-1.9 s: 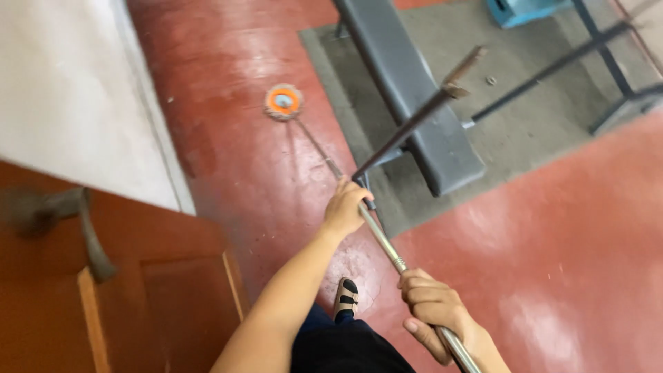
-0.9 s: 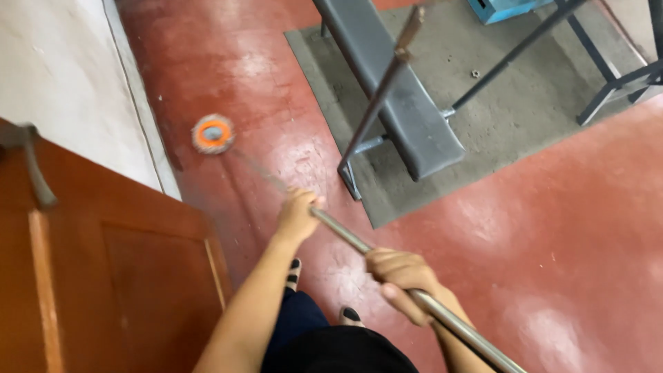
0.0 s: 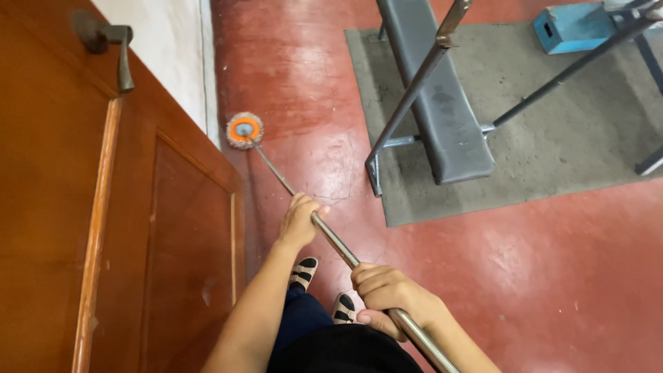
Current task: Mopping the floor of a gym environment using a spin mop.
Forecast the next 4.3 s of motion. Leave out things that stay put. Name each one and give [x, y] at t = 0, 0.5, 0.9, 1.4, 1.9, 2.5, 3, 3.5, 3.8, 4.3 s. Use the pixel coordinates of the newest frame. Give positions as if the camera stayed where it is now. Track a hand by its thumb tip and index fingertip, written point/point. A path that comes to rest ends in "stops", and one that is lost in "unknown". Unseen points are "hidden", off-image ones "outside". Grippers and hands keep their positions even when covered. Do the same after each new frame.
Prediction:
spin mop with orange head and steel handle: [290, 190] [384, 182] [344, 193] [263, 165] [266, 159] [400, 298] [364, 335] [430, 367] outside outside
left hand: [327, 207]/[320, 218] [412, 222]/[409, 224] [384, 222]/[376, 228] [306, 189]/[300, 203] [311, 191]/[296, 196] [432, 307]/[415, 307] [394, 323]/[376, 328] [456, 354]/[435, 363] [397, 348]/[380, 358] outside
right hand: [361, 311]/[388, 316] [477, 332]/[487, 352] [484, 334]/[498, 344] [313, 270]/[346, 280] [312, 260]/[331, 276] outside outside outside outside outside

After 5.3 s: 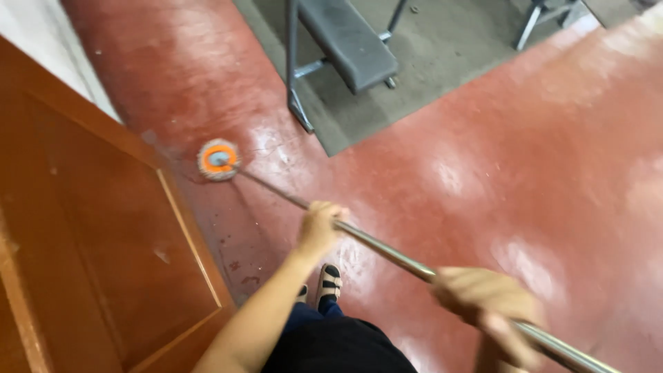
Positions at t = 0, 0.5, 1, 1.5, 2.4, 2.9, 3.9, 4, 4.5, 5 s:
spin mop with orange head and steel handle: [301, 203] [333, 216] [274, 235] [401, 241] [274, 283] [204, 226] outside outside outside [210, 336]
left hand: [340, 220]/[342, 219] [368, 231]/[366, 242] [309, 237]/[300, 240] [418, 255]/[420, 254] [311, 279]/[315, 279] [254, 239]/[248, 227] outside outside [325, 366]/[320, 362] [268, 313]/[262, 312]
right hand: [488, 323]/[486, 334] outside [391, 347]/[391, 341] outside outside [272, 343]/[286, 350] outside outside outside outside

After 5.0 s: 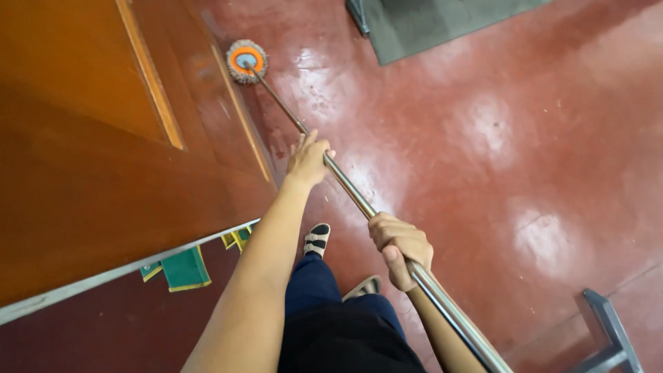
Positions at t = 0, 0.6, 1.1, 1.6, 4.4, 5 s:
spin mop with orange head and steel handle: [301, 127] [376, 281] [330, 216] [370, 229] [274, 301] outside
left hand: [334, 156]/[327, 157] [402, 271]/[395, 269] [347, 231]/[348, 225] [404, 272]/[392, 273] [284, 304]/[270, 301] outside
right hand: [392, 251]/[386, 266] outside outside unknown

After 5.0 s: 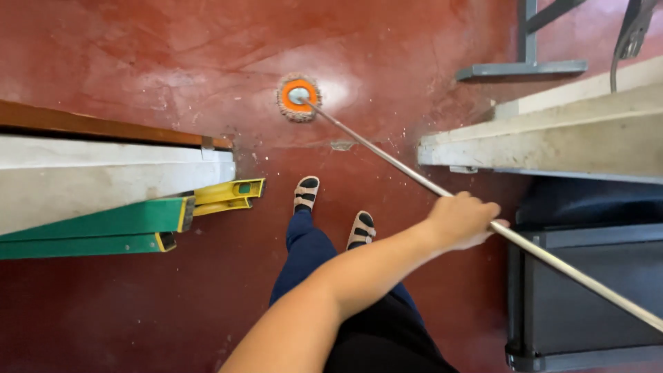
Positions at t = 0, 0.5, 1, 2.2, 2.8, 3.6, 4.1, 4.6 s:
spin mop with orange head and steel handle: [430, 185] [254, 152] [315, 144] [331, 131] [478, 240] [430, 336] [413, 352] outside
left hand: [488, 224]/[479, 219] [307, 169]/[301, 171] [374, 156]/[367, 159] [368, 172]/[359, 173] [455, 255]/[462, 259] [428, 322]/[427, 327] [428, 345]/[435, 344] [436, 355]/[433, 356]

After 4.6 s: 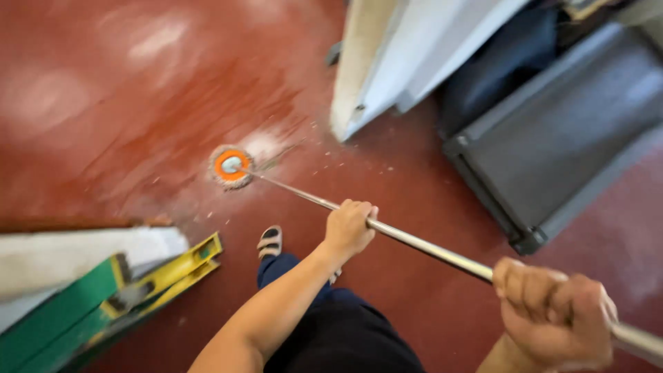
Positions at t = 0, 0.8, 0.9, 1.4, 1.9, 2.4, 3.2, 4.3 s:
spin mop with orange head and steel handle: [328, 205] [361, 143] [368, 159] [288, 124] [77, 147] [219, 78] [203, 53] [281, 173]
left hand: [371, 214]/[368, 216] [383, 179]/[375, 181] [395, 187]/[385, 194] [328, 148]/[321, 154] [157, 168]/[156, 174] [272, 124]/[268, 124] [238, 163]/[235, 155] [310, 185]/[316, 151]
right hand: [579, 288]/[563, 323] [474, 287]/[452, 280] [533, 320]/[507, 321] [397, 217]/[392, 243] [151, 172]/[166, 192] [248, 170]/[250, 197] [234, 98]/[230, 108] [366, 273]/[346, 298]

